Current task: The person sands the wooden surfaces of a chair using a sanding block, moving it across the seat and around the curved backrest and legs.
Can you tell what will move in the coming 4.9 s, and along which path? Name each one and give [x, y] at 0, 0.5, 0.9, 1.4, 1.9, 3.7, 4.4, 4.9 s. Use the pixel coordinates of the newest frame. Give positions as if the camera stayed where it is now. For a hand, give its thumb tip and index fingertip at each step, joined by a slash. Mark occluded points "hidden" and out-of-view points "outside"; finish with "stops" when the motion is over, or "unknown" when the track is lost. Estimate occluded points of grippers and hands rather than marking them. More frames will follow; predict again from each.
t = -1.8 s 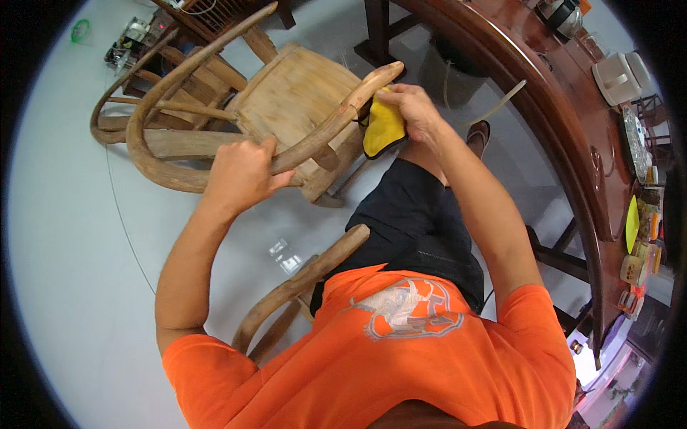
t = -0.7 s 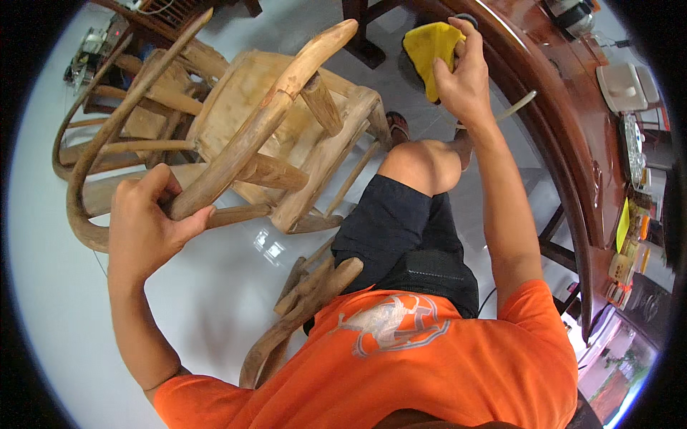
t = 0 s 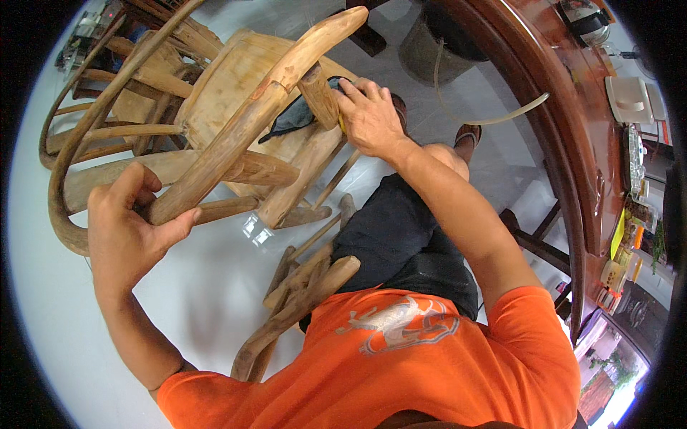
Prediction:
light wooden armchair with curved backrest: [245, 120] [246, 124] [248, 118] [242, 129] [260, 114] [267, 98] [262, 102] [261, 99]
yellow and grey cloth: [317, 107] [360, 88] [350, 93] [339, 120] [367, 100] [373, 82] [371, 71] [338, 123]
left hand: [193, 208]/[147, 199] [189, 206]/[148, 195] [187, 202]/[148, 194] [198, 239]/[154, 227] [287, 202]/[257, 196] [299, 176]/[291, 139] [300, 176]/[293, 138] [306, 162]/[295, 131]
right hand: [344, 108]/[338, 90] [382, 93]/[380, 86] [350, 95]/[349, 78] [332, 131]/[349, 108] [370, 80]/[387, 80] [364, 81]/[386, 86] [383, 65]/[372, 73] [331, 127]/[334, 145]

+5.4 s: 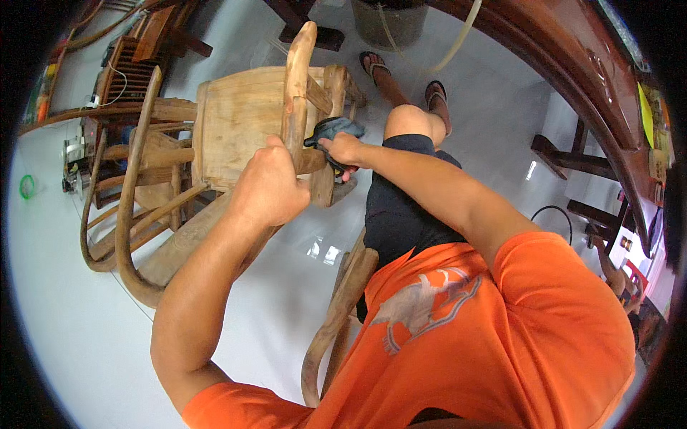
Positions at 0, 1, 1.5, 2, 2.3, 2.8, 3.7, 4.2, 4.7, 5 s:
light wooden armchair with curved backrest: [242, 148] [242, 149] [244, 156] [253, 159] [243, 170] [243, 170] [242, 185] [240, 192] [239, 197] [242, 185]
yellow and grey cloth: [335, 136] [318, 125] [349, 138] [415, 106] [369, 216] [358, 116] [354, 134] [328, 179] [308, 143] [321, 187]
left hand: [296, 180]/[275, 159] [298, 177]/[279, 157] [298, 177]/[278, 159] [320, 172]/[308, 138] [366, 210]/[361, 196] [221, 267]/[206, 267] [177, 257]/[178, 262] [176, 258]/[176, 266] stops
right hand: [322, 140]/[339, 150] [327, 127]/[322, 117] [360, 127]/[349, 124] [419, 93]/[408, 93] [382, 203]/[379, 203] [352, 124]/[350, 113] [342, 157]/[348, 151] [329, 191]/[323, 182] [331, 171]/[320, 163] [340, 197]/[333, 187]

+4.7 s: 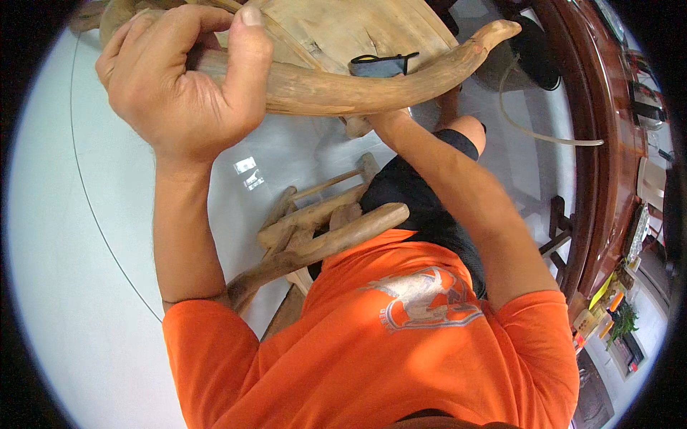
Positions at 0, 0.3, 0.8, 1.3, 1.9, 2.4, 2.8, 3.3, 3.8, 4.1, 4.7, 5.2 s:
light wooden armchair with curved backrest: [333, 48] [347, 42] [351, 47] [351, 47] [324, 38] [319, 40] [334, 39] [325, 38] [320, 33] stops
yellow and grey cloth: [380, 73] [359, 115] [440, 134] [307, 150] [334, 107] [301, 71] [329, 79] [277, 45] [310, 73] [258, 39] [259, 20] [264, 29]
left hand: [249, 10]/[237, 19] [245, 14]/[231, 27] [303, 151]/[290, 128] [302, 118]/[309, 123] [350, 108]/[347, 116] [299, 61]/[298, 66] [328, 76]/[324, 78] [287, 38]/[282, 45] [319, 65]/[309, 73] [277, 35]/[267, 40] [273, 17]/[268, 25] [279, 22]/[270, 31]
right hand: [375, 111]/[370, 97] [368, 137]/[367, 124] [444, 117]/[440, 122] [415, 134]/[414, 120] [415, 1]/[424, 16] outside/[438, 14] outside/[443, 12] outside/[448, 14] outside/[444, 15] outside/[445, 13] outside/[445, 16] [430, 1]/[441, 17]

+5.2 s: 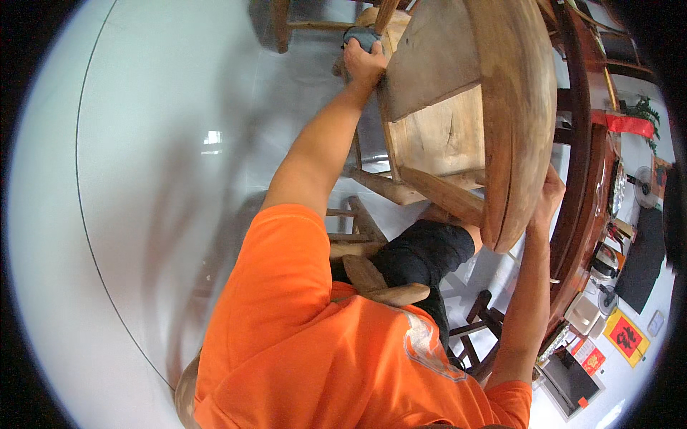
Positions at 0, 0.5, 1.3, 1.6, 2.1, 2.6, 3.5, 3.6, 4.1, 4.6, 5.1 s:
light wooden armchair with curved backrest: [453, 113] [463, 122] [458, 116] [457, 117] [456, 119] [461, 116] [452, 119] [455, 121] [469, 128] [458, 122] [457, 126]
yellow and grey cloth: [362, 39] [368, 16] [342, 45] [381, 56] [383, 50] [366, 47] [363, 89] [373, 110] [392, 124] [379, 155] [376, 165]
left hand: [380, 44]/[363, 45] [381, 20]/[366, 23] [329, 25]/[323, 29] [392, 51]/[373, 45] [387, 39]/[368, 34] [367, 34]/[356, 43] [387, 98]/[378, 102] [385, 114]/[374, 120] [403, 129]/[383, 116] [391, 162]/[388, 149] [376, 178]/[370, 174]
right hand: [532, 155]/[525, 166] [536, 160]/[530, 170] [533, 156]/[526, 165] [530, 156]/[524, 166] [530, 155]/[524, 163] [532, 157]/[527, 165] [529, 154]/[524, 163] [526, 150]/[521, 158] [530, 155]/[526, 161] [527, 150]/[521, 156] [524, 147]/[518, 153]

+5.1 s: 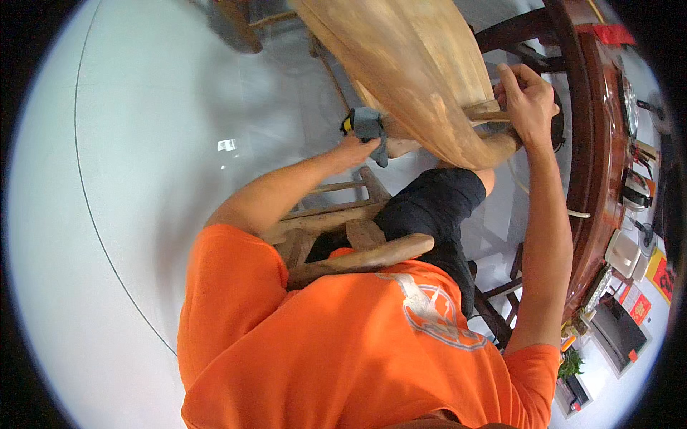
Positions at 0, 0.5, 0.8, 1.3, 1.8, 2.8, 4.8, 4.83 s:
light wooden armchair with curved backrest: [419, 62] [405, 61] [419, 70] [408, 67] [404, 68] [407, 62] [459, 83] [458, 82]
yellow and grey cloth: [367, 129] [381, 162] [402, 164] [382, 154] [286, 80] [387, 146] [367, 157] [366, 157]
left hand: [370, 141]/[365, 139] [396, 143]/[381, 141] [408, 131]/[387, 146] [385, 139]/[373, 129] [299, 74]/[296, 70] [387, 135]/[390, 137] [364, 117]/[376, 119] [365, 118]/[377, 121]
right hand: [496, 62]/[494, 72] [496, 63]/[495, 70] [502, 67]/[500, 75] [497, 63]/[495, 70] [498, 61]/[495, 66] [497, 66]/[497, 77] [526, 66]/[513, 67] [527, 67]/[513, 68]

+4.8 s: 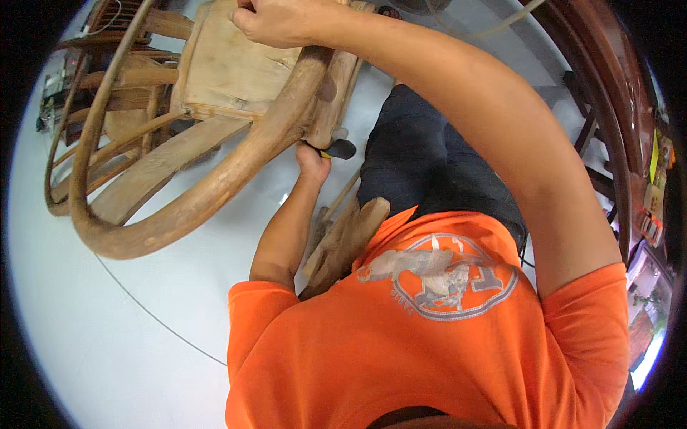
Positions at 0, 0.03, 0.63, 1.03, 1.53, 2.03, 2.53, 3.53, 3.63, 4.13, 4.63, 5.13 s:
light wooden armchair with curved backrest: [231, 97] [231, 97] [264, 79] [264, 79] [258, 50] [271, 40] [260, 57] [192, 113] [202, 98] [237, 72] [237, 70] [226, 95]
yellow and grey cloth: [334, 149] [333, 149] [338, 170] [345, 145] [367, 12] [371, 23] [334, 124] [126, 252] [82, 232] [94, 184] [99, 147] [114, 153]
left hand: [298, 129]/[311, 118] [300, 128]/[313, 118] [325, 147]/[329, 146] [344, 185]/[340, 134] [284, 143]/[257, 98] [288, 145]/[266, 96] [284, 134]/[264, 95] [87, 256]/[103, 239] [58, 251]/[70, 232] [59, 195]/[75, 185] [87, 84]/[90, 97] [77, 147]/[92, 130]
right hand: [238, 8]/[253, 12] [241, 6]/[255, 11] [355, 97]/[359, 103] [351, 134]/[343, 141] [349, 20]/[362, 19] [365, 30]/[376, 32] [329, 151]/[328, 138] [272, 193]/[259, 137] [231, 187]/[230, 136] [222, 135]/[255, 127] outside [192, 15]/[230, 7]

